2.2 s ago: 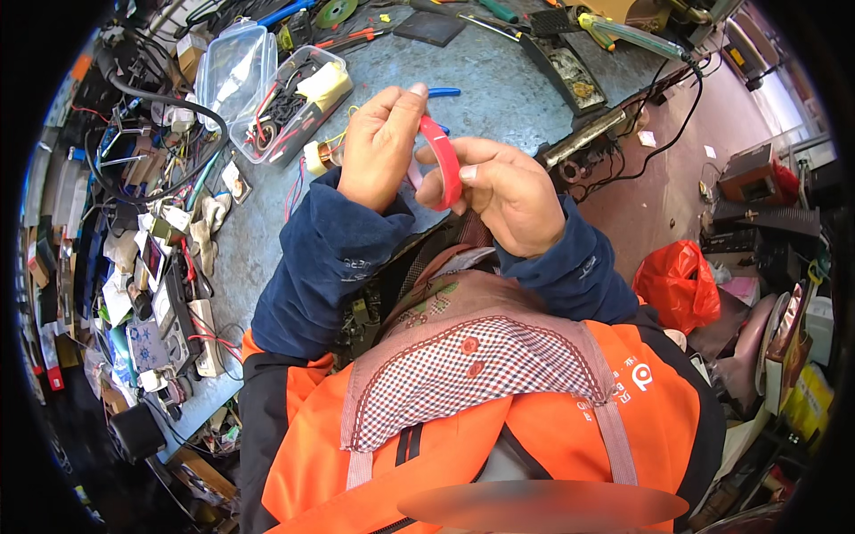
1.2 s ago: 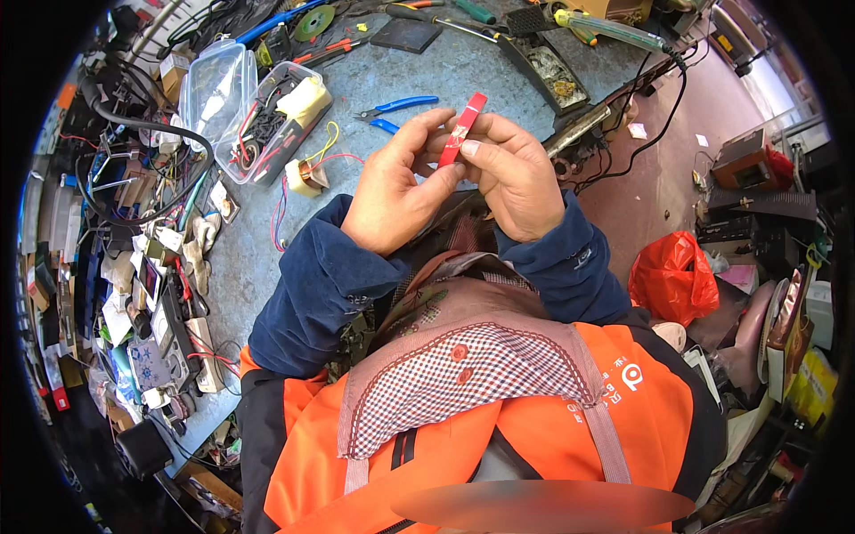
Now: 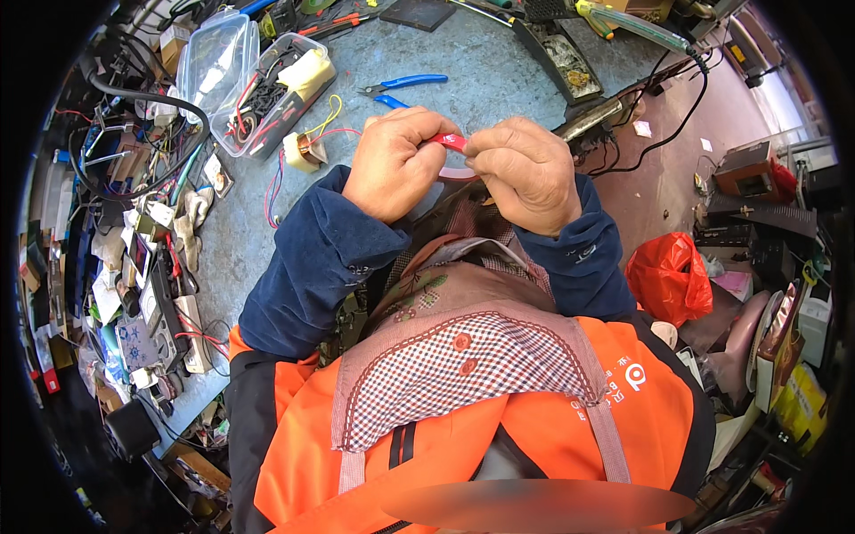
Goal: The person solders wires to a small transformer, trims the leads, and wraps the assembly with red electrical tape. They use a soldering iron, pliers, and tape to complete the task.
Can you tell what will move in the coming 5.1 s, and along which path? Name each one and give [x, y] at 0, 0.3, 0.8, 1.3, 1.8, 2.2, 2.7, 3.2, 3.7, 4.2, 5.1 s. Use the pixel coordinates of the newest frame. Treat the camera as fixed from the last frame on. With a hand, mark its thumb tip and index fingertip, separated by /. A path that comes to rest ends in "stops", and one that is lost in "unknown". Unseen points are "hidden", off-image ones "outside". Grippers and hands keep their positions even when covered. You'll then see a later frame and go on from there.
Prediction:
red electrical tape roll: [453, 155] [456, 154] [460, 150] [465, 155] [468, 158] [468, 157] [468, 158] [469, 159] [469, 161] [481, 154] [490, 162]
left hand: [435, 148]/[453, 140] [433, 150]/[455, 134] [440, 140]/[446, 121] [443, 143]/[462, 123] [447, 146]/[465, 126] [447, 145]/[465, 125] [449, 146]/[468, 127] [449, 145]/[466, 127] [450, 144]/[464, 125] [460, 165]/[471, 140] [440, 188]/[439, 177]
right hand: [481, 165]/[477, 162] [484, 160]/[486, 153] [490, 178]/[499, 151] [493, 171]/[494, 161] [503, 173]/[499, 167] [501, 174]/[496, 169] [494, 182]/[495, 175] [488, 185]/[496, 171] [487, 175]/[504, 158] [472, 204]/[486, 173] [463, 206]/[478, 178]

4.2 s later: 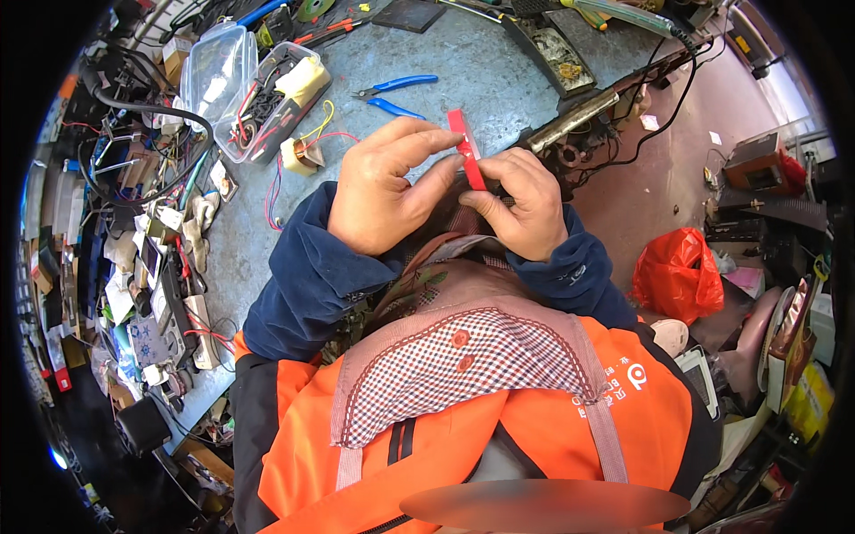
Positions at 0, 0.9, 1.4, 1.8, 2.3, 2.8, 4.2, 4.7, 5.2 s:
red electrical tape roll: [468, 151] [479, 159] [469, 164] [465, 168] [381, 231] [335, 235] [350, 233] stops
small transformer with colored wires: [302, 156] [302, 156] [302, 156] [302, 156] [302, 156] [302, 156] [302, 156] [308, 176] [305, 177]
left hand: [446, 163]/[455, 137] [429, 186]/[426, 176] [434, 175]/[431, 144] [431, 171]/[433, 167] [283, 142]/[290, 138] [295, 117]/[299, 117] [315, 133]/[314, 140] [316, 143]/[310, 142] [314, 136]/[309, 144]
right hand: [463, 201]/[474, 170] [454, 203]/[468, 175] [449, 208]/[463, 178] [446, 214]/[457, 184] [386, 258]/[365, 201] [307, 231]/[307, 198] [322, 200]/[329, 216] [321, 192]/[318, 207] [319, 191]/[321, 204]

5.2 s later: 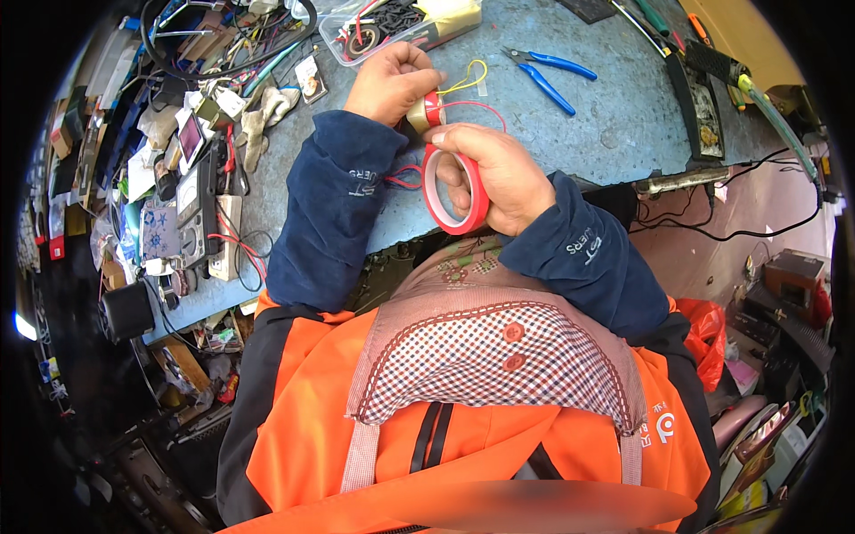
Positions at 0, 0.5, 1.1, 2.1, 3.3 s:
red electrical tape roll: [454, 188] [452, 188] [455, 164] hidden [443, 86]
small transformer with colored wires: [426, 112] [420, 109] [384, 77] [349, 70] [383, 108]
left hand: [443, 71]/[433, 77] [428, 133]/[436, 96] [387, 74]/[395, 60] [322, 57]/[367, 45] [338, 74]/[410, 80]
right hand: [441, 135]/[436, 150] [441, 136]/[439, 154] [459, 129]/[426, 115] [423, 117]/[409, 90] [441, 110]/[446, 90]

